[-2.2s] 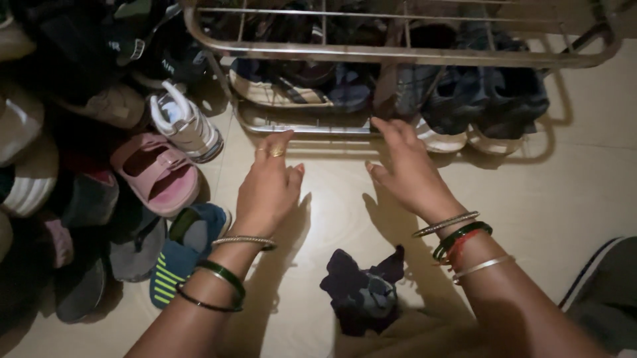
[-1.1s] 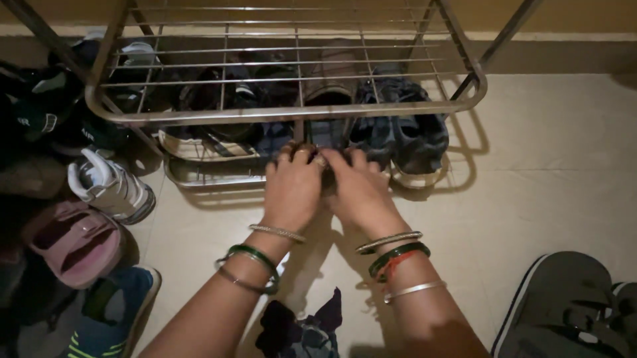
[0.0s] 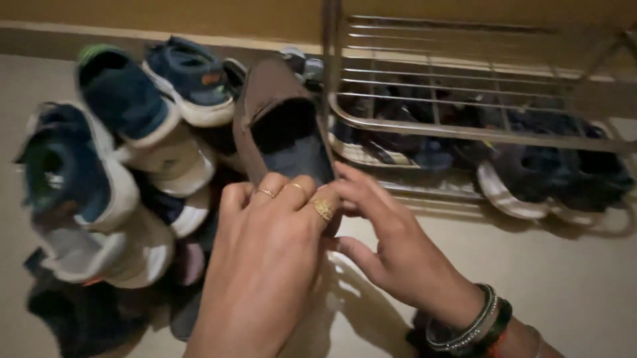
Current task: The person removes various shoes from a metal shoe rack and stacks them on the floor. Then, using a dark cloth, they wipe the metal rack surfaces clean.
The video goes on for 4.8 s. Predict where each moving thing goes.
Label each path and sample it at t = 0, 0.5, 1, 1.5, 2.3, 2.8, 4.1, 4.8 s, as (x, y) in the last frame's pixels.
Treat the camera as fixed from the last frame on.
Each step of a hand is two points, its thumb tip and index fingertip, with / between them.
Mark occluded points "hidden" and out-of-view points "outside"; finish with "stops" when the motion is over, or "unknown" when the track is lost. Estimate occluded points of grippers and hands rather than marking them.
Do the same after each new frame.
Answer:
brown loafer: (283, 129) (290, 73) (287, 93) (287, 93) (287, 93) (287, 93) hidden hidden
gray knit sneaker with white sole: (518, 164) (518, 164) (518, 164) (518, 164) (499, 139) (506, 182) (355, 123) (275, 179)
left hand: (321, 235)/(333, 202) (298, 168)/(281, 102) (347, 174)/(345, 130) (435, 224)/(436, 187) (486, 188)/(492, 166) (471, 199)/(480, 178) (353, 112)/(353, 95) (226, 174)/(219, 126)
right hand: (332, 241)/(327, 182) (286, 131)/(308, 70) (373, 204)/(384, 145) (483, 206)/(512, 159) (502, 206)/(513, 170) (483, 218)/(490, 187) (457, 226)/(480, 148) (461, 214)/(483, 153)

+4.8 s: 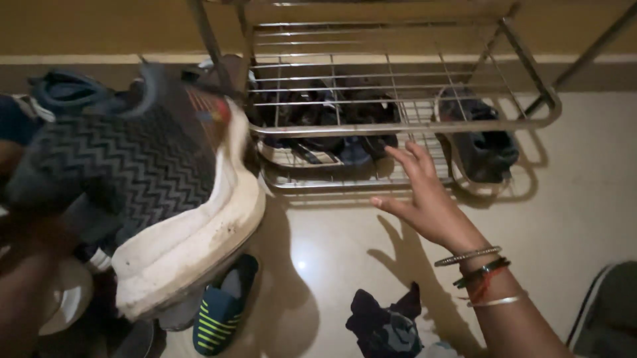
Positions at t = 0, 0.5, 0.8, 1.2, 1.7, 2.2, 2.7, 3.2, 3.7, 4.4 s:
gray knit sneaker with white sole: (154, 189) (192, 105) (189, 112) (184, 92) (185, 88) (186, 100) stops
gray knit sneaker with white sole: (478, 139) (478, 139) (478, 139) (478, 139) (478, 139) (478, 139) (487, 128) (445, 186) (317, 258) (258, 208)
left hand: (96, 189)/(76, 148) (174, 162)/(172, 120) (213, 180)/(205, 137) (202, 147)/(210, 126) (191, 145)/(183, 109) (385, 222)/(403, 191) (486, 173)/(488, 149) (415, 214)/(425, 196) (284, 277)/(296, 249) (215, 249)/(213, 213)
right hand: (371, 202)/(389, 145) (344, 219)/(353, 161) (344, 221)/(351, 165) (322, 242)/(326, 186) (354, 216)/(357, 169) (449, 210)/(454, 172) (495, 173)/(499, 142) (503, 188)/(487, 156) (407, 242)/(398, 206) (342, 269)/(323, 219)

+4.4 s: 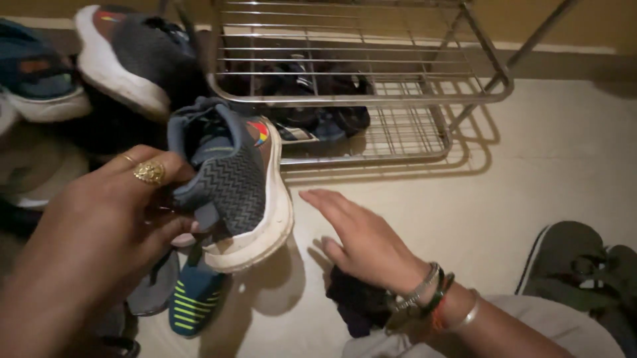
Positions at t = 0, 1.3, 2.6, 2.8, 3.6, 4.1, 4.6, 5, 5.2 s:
gray knit sneaker with white sole: (231, 181) (99, 11) (70, 38) stops
left hand: (187, 225)/(183, 184) (109, 178)/(28, 126) (169, 194)/(163, 181) (129, 196)/(114, 173) (133, 183)/(137, 188) (196, 165)/(194, 150) (289, 174)/(284, 129) (309, 205)/(306, 177) (319, 204)/(311, 175)
right hand: (326, 242)/(306, 191) (129, 107)/outside (156, 154)/(183, 108) (111, 165)/(130, 105) (205, 186)/(199, 173) (341, 189)/(333, 172) (367, 148)/(364, 129) (356, 159)/(359, 136) (348, 168)/(351, 141)

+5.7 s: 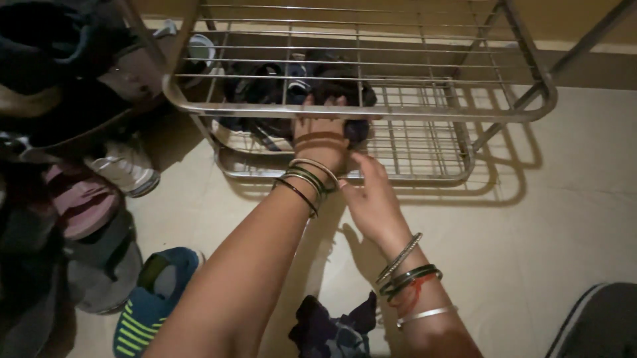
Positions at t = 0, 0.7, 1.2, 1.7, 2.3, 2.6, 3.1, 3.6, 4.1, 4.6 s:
dark strapped sandal: (261, 94) (261, 94) (274, 100) (273, 127) (234, 183) (132, 267) hidden outside outside outside
dark strapped sandal: (343, 94) (344, 145) (343, 145) (348, 136) (320, 183) (218, 235) outside outside outside outside
left hand: (348, 138)/(341, 93) (328, 191)/(343, 166) (302, 127)/(266, 62) (299, 183)/(285, 146) (285, 216)/(265, 183) (191, 227)/(169, 194) outside outside outside outside
right hand: (343, 181)/(356, 151) (340, 205)/(354, 157) (333, 212)/(350, 169) (351, 195)/(350, 178) (277, 203)/(282, 183) (176, 273)/(194, 210) outside outside outside outside

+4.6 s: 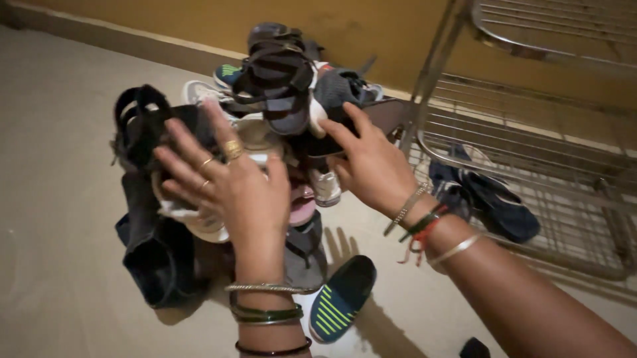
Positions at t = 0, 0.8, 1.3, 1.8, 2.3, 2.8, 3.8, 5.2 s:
pair of navy and cream flip-flops: (478, 194) (478, 194) (478, 194) (476, 200) (481, 217) (495, 246) (247, 118) (243, 167)
teal slip-on shoe with lime stripes: (342, 298) (342, 298) (342, 298) (342, 298) (342, 298) (342, 298) (342, 298) (360, 257)
left hand: (272, 155)/(207, 101) (471, 241)/(474, 201) (484, 234)/(469, 220) (495, 208)/(464, 189) (476, 232)/(461, 203) (487, 257)/(478, 229) (277, 130)/(238, 95) (364, 220)/(353, 197)
right hand: (332, 166)/(323, 123) (508, 253)/(512, 226) (516, 242)/(513, 214) (521, 245)/(521, 216) (503, 252)/(504, 226) (491, 254)/(498, 218) (270, 178)/(258, 112) (370, 267)/(365, 261)

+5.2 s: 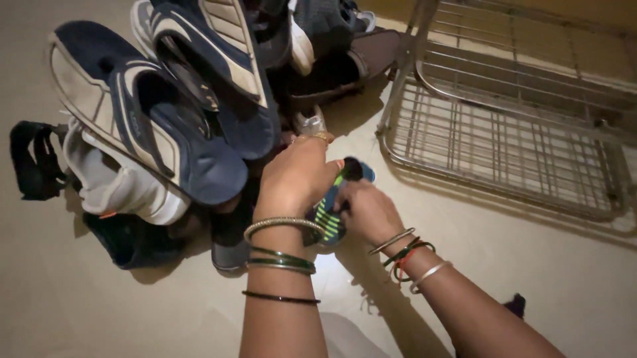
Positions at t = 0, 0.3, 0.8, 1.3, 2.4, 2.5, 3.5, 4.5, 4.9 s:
teal slip-on shoe with lime stripes: (336, 204) (322, 209) (284, 221) stops
pair of olive-gray buckle sandals: hidden hidden hidden hidden outside outside outside (213, 21) (131, 118)
left hand: (339, 162)/(327, 138) (327, 153)/(315, 131) (301, 109)/(288, 92) (430, 114)/(430, 71) outside outside outside outside (172, 122)/(19, 50)
right hand: (349, 215)/(344, 209) (289, 219)/(283, 192) (314, 171)/(312, 139) (435, 144)/(438, 104) outside outside outside (302, 197)/(304, 107) (213, 184)/(199, 107)

